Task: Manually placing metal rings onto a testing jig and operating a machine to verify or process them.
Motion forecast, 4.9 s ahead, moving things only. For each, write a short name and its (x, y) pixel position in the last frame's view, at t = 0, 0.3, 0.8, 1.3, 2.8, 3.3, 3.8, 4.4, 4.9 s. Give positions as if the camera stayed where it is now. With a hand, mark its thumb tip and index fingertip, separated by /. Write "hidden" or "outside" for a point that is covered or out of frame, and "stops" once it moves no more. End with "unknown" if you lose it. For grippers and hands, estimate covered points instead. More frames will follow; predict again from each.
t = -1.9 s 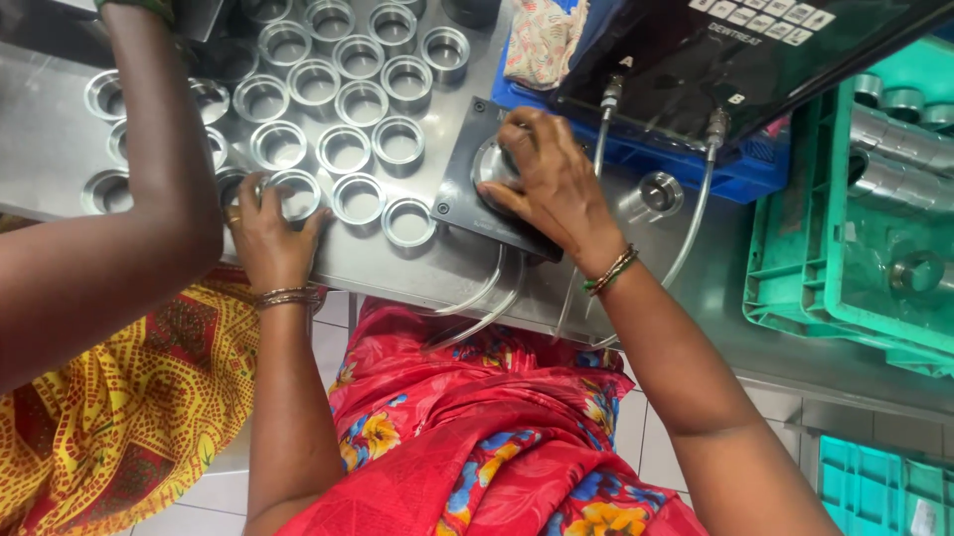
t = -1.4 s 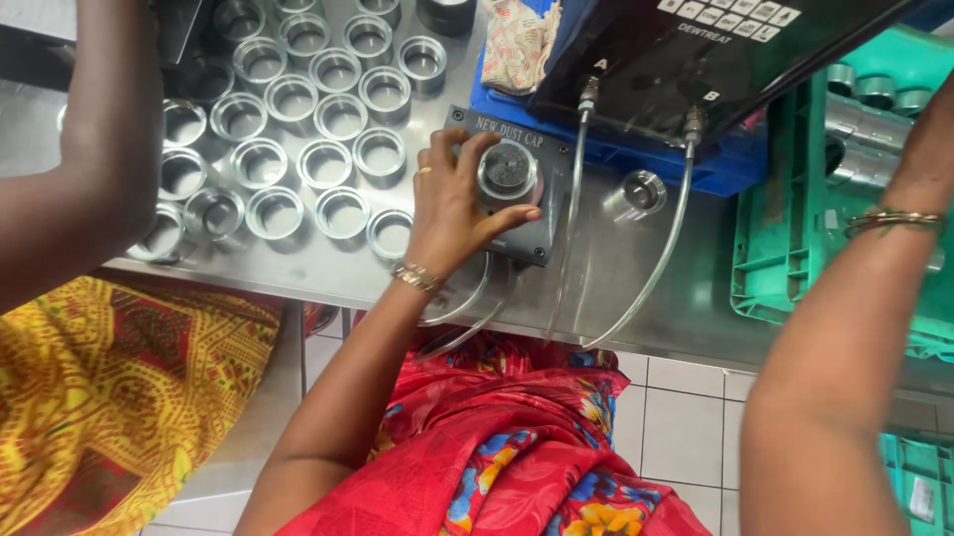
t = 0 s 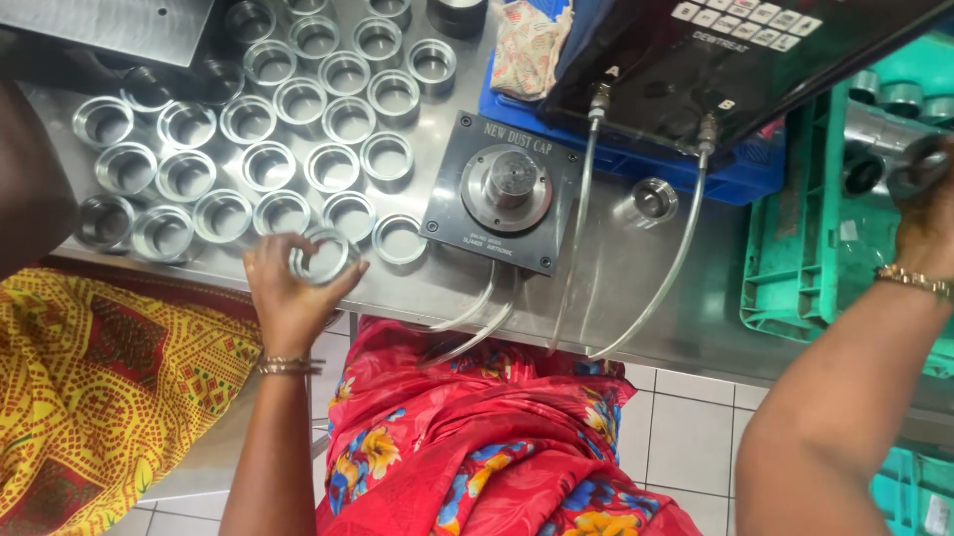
silver metal ring: (282, 216) (282, 216) (209, 220) (199, 226) stops
silver metal ring: (320, 256) (322, 265) (294, 235) (255, 253) stops
silver metal ring: (921, 167) (677, 158) (484, 184) (502, 183) (336, 274) (321, 241) (307, 218) stops
silver metal ring: hidden hidden hidden hidden hidden hidden (895, 169) (470, 193) (498, 187)
left hand: (364, 264)/(312, 251) (360, 276)/(315, 276) (338, 249)/(289, 240) (450, 229)/(407, 183) (367, 286)/(317, 273) (351, 262)/(299, 231) (365, 239)/(338, 232) (370, 237)/(356, 235) (511, 217)/(472, 169)
right hand: (909, 167)/(897, 175) (663, 167)/(694, 141) (471, 202)/(490, 159) unknown

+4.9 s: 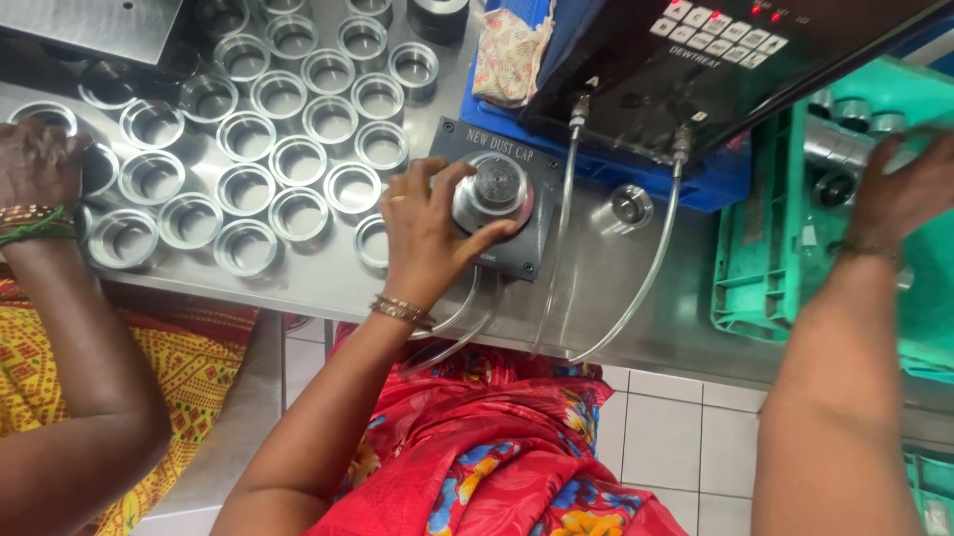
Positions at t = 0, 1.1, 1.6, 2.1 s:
silver metal ring: (492, 191) (439, 178) (313, 291) (305, 284)
left hand: (505, 220)/(467, 173) (472, 222)/(431, 156) (349, 312)/(309, 289) (347, 298)/(306, 274)
right hand: (886, 160)/(916, 142) (830, 203)/(890, 199) unknown

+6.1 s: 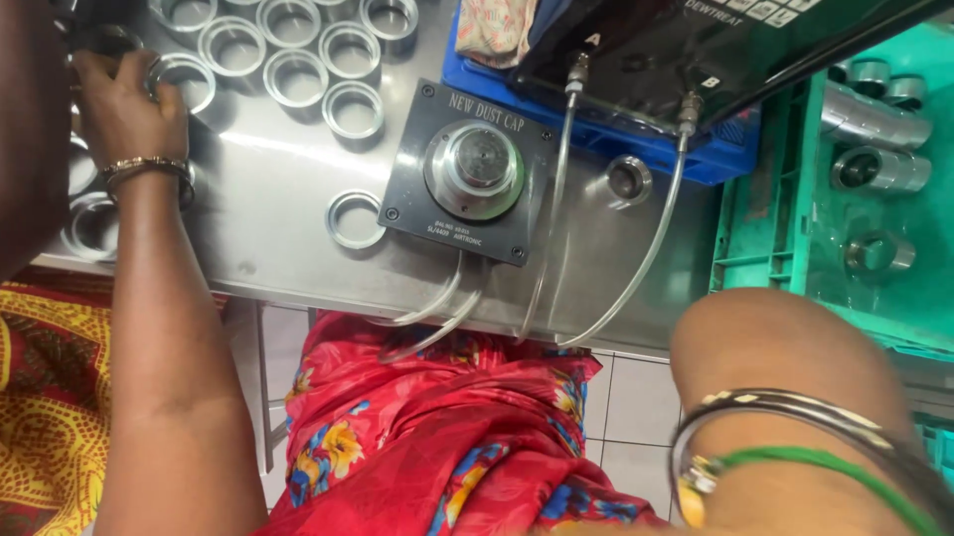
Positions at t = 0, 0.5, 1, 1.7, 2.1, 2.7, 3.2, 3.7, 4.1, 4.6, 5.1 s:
silver metal ring: (477, 164) (477, 164) (477, 164) (477, 164) (477, 164) (501, 145) (496, 147) (372, 47) (357, 35) stops
silver metal ring: (355, 219) (355, 219) (342, 205) (327, 188) (309, 199) (275, 221) stops
silver metal ring: (353, 110) (353, 110) (353, 110) (330, 126) (280, 157) stops
silver metal ring: (295, 77) (295, 77) (295, 77) (262, 100) (208, 127) (215, 124) stops
white and red patterned cloth: (495, 25) (495, 25) (495, 25) (495, 25) (495, 25) (495, 25) (495, 25) (495, 25) (495, 25) outside outside
left hand: (161, 102)/(157, 69) (159, 99)/(154, 64) (396, 163)/(379, 118) (315, 133)/(306, 92) (292, 147)/(280, 111) (546, 201)/(520, 86) (509, 201)/(506, 104) (414, 79)/(354, 26) (374, 64)/(323, 34) (494, 21)/outside (495, 18)/outside

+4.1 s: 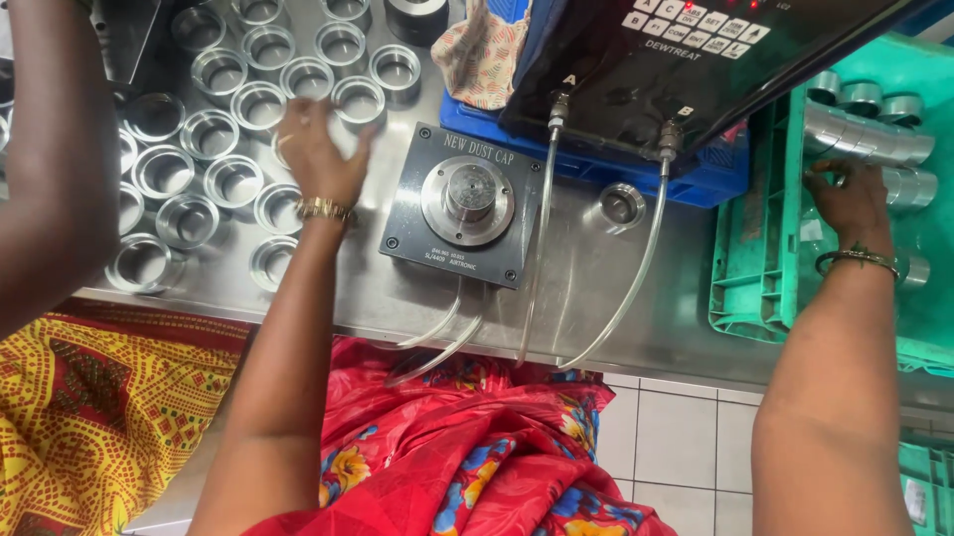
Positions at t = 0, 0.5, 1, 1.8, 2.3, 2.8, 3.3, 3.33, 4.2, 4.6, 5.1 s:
white and red patterned cloth: (477, 60) (498, 52) (487, 41) (516, 154) (519, 260) (459, 267) (490, 198) (489, 200) (423, 200) (503, 249) (441, 139)
left hand: (377, 125)/(332, 103) (483, 82)/(476, 18) (480, 82)/(476, 61) (539, 240)/(538, 186) (518, 288)/(515, 229) (437, 274)/(439, 237) (460, 206)/(490, 168) (457, 201)/(485, 165) (422, 245)/(440, 206) (505, 294)/(504, 245) (420, 155)/(431, 134)

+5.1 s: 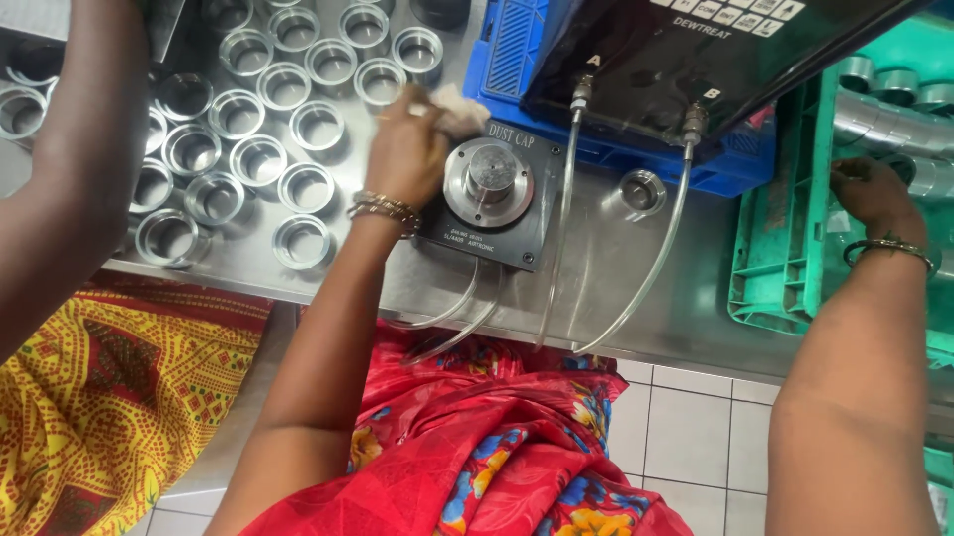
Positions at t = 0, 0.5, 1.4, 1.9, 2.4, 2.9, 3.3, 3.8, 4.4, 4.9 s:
white and red patterned cloth: (456, 113) (428, 149) (485, 119) (555, 190) (379, 261) (500, 132) (513, 154) (541, 241) (521, 18) (494, 49)
left hand: (435, 134)/(446, 114) (422, 187)/(429, 167) (490, 128)/(476, 123) (551, 235)/(551, 202) (353, 253)/(355, 237) (491, 110)/(492, 99) (507, 148)/(512, 122) (542, 227)/(539, 215) (505, 35)/(499, 8) (492, 119)/(503, 117)
right hand: (827, 174)/(835, 168) (827, 175)/(835, 168) (824, 175)/(828, 165) (827, 169)/(855, 146) (819, 165)/(848, 136) (822, 162)/(848, 145) (826, 162)/(852, 143) (843, 151)/(872, 129) (836, 146)/(846, 107) (826, 134)/(828, 123)

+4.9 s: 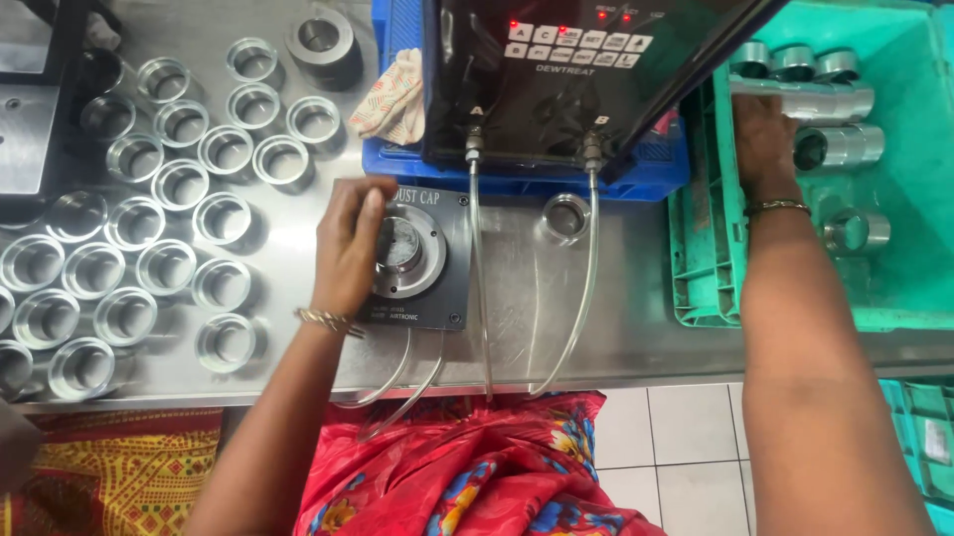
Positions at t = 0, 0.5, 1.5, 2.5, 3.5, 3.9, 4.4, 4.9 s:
silver metal ring: hidden hidden (472, 217) (380, 252) (384, 250) (382, 258) (384, 255) (341, 221)
silver metal ring: hidden hidden hidden (867, 166) (856, 210) (823, 231) (847, 234) (457, 245)
left hand: (381, 194)/(394, 186) (384, 197)/(393, 199) (285, 207)/(337, 198) (415, 273)/(375, 215) (417, 258)/(379, 218) (407, 283)/(370, 222) (407, 289)/(372, 226) (388, 262)/(325, 212)
right hand: (735, 121)/(734, 110) (803, 156)/(850, 129) (442, 240)/(485, 204) (845, 168)/(859, 162) (861, 203)/(883, 213) (848, 203)/(842, 206) (894, 219)/(880, 224) (425, 261)/(463, 231)

